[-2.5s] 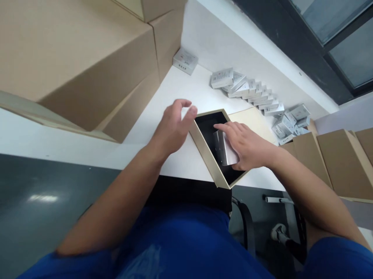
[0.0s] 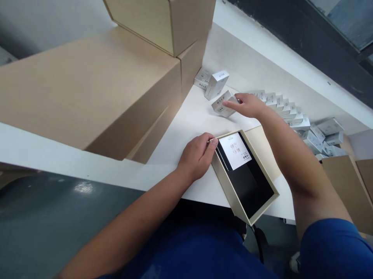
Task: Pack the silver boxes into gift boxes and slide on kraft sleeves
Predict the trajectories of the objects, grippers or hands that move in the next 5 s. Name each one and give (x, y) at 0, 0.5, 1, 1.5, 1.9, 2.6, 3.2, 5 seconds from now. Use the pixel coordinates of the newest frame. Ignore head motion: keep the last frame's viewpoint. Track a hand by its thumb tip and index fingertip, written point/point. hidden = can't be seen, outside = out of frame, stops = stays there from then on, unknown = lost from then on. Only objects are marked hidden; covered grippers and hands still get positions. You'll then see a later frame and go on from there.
kraft gift box with hinged lid: (245, 176) (244, 176) (243, 176) (243, 176) (241, 176) (244, 175) (250, 202) (250, 202)
pair of silver boxes: (224, 102) (218, 107) (219, 102) (220, 91) (216, 89) (219, 87) (209, 148) (210, 177)
left hand: (215, 139)/(214, 145) (215, 140)/(215, 146) (215, 141)/(214, 146) (215, 141)/(215, 147) (215, 142)/(214, 149) (214, 141)/(214, 146) (235, 177)/(227, 138) (207, 181)/(233, 165)
right hand: (222, 104)/(233, 108) (217, 114)/(226, 102) (223, 111)/(218, 92) (223, 104)/(220, 80) (219, 98)/(212, 63) (223, 95)/(218, 80) (225, 146)/(210, 140) (218, 196)/(202, 140)

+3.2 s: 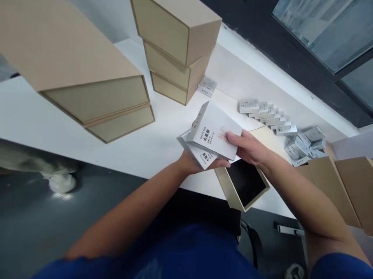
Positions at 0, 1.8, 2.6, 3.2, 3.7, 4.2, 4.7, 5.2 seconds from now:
kraft gift box with hinged lid: (244, 180) (244, 180) (244, 180) (233, 169) (236, 172) (239, 174) (239, 174) (237, 171)
pair of silver boxes: (211, 136) (212, 154) (261, 175) (245, 176) (242, 180) (252, 189) (249, 189) (249, 191)
left hand: (231, 164)/(225, 133) (209, 161)/(230, 156) (210, 125)/(213, 131) (216, 147)/(218, 137) (220, 149)/(218, 143) stops
right hand: (224, 132)/(211, 133) (216, 180)/(205, 131) (261, 193)/(261, 158) (247, 198)/(238, 163) (249, 208)/(236, 166) (239, 188)/(238, 170) (237, 192)/(232, 173) (236, 187)/(229, 178)

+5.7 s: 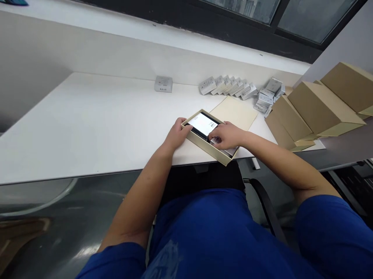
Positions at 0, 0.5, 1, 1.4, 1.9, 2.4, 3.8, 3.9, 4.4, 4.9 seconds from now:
kraft gift box with hinged lid: (212, 136) (210, 136) (210, 135) (213, 134) (216, 136) (222, 135) (221, 129) (222, 129) (220, 128) (215, 125)
pair of silver boxes: (224, 146) (220, 143) (221, 142) (227, 134) stops
left hand: (191, 126)/(188, 124) (192, 126)/(190, 125) (192, 126)/(190, 125) (194, 125)/(191, 124) (203, 143)/(197, 118) (214, 146)/(203, 141) (225, 144)/(221, 140) unknown
right hand: (212, 146)/(210, 143) (218, 148)/(211, 142) (216, 147)/(213, 142) (239, 102)/(243, 101) (243, 113)/(254, 106) (257, 100)/(259, 97) (265, 107)/(264, 100) (264, 107)/(263, 101) (260, 109)/(261, 102) (246, 137)/(249, 135)

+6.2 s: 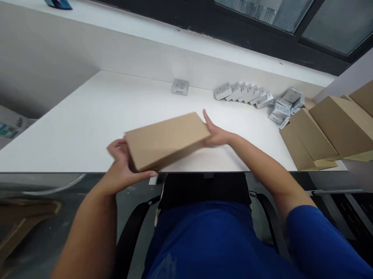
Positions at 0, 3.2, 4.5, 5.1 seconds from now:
kraft gift box with hinged lid: (167, 142) (128, 82) stops
kraft gift box with hinged lid: (341, 124) (293, 127) (214, 123) (206, 118)
left hand: (156, 170)/(129, 144) (142, 113)/(136, 111) (192, 166)/(180, 131) (183, 126)/(179, 134)
right hand: (198, 146)/(203, 110) (295, 151)/(334, 126) (246, 128)/(247, 116) (226, 136)/(230, 122)

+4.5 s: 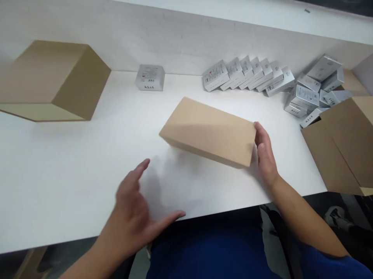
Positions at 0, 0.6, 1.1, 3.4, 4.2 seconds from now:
kraft gift box with hinged lid: (209, 133) (193, 135) hidden (195, 167) (195, 167)
silver box: (150, 78) (150, 78) hidden (45, 123) hidden
silver box: (215, 76) (215, 76) (215, 76) (303, 57) hidden
left hand: (178, 214)/(147, 172) (158, 150)/(155, 161) unknown
right hand: (258, 146)/(259, 121) (227, 159)/(232, 136) (280, 144)/(253, 130) (286, 83)/(291, 79) unknown

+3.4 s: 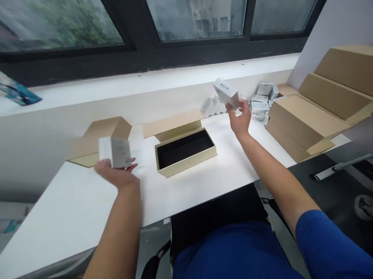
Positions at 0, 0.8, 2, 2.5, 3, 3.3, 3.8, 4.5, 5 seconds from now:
silver box: (115, 152) (174, 200) (171, 166) (189, 156) (190, 147) (184, 141) (201, 140) (197, 142) (197, 141)
silver box: (227, 93) (222, 206) (174, 180) (188, 167) (190, 154) (186, 150) (202, 147) (197, 150) (198, 149)
left hand: (116, 153)/(116, 152) (136, 187)/(196, 179) (186, 198)/(157, 150) (192, 182)/(176, 143) (189, 161)/(184, 133) (184, 156)/(176, 140) (204, 149)/(199, 137) (190, 155)/(184, 145) (190, 156)/(182, 143)
right hand: (227, 105)/(231, 102) (229, 213)/(231, 174) (181, 145)/(180, 152) (205, 135)/(191, 143) (189, 142)/(192, 130) (190, 127)/(192, 121) (229, 121)/(231, 120) (230, 103)/(241, 100) (241, 102)/(247, 100)

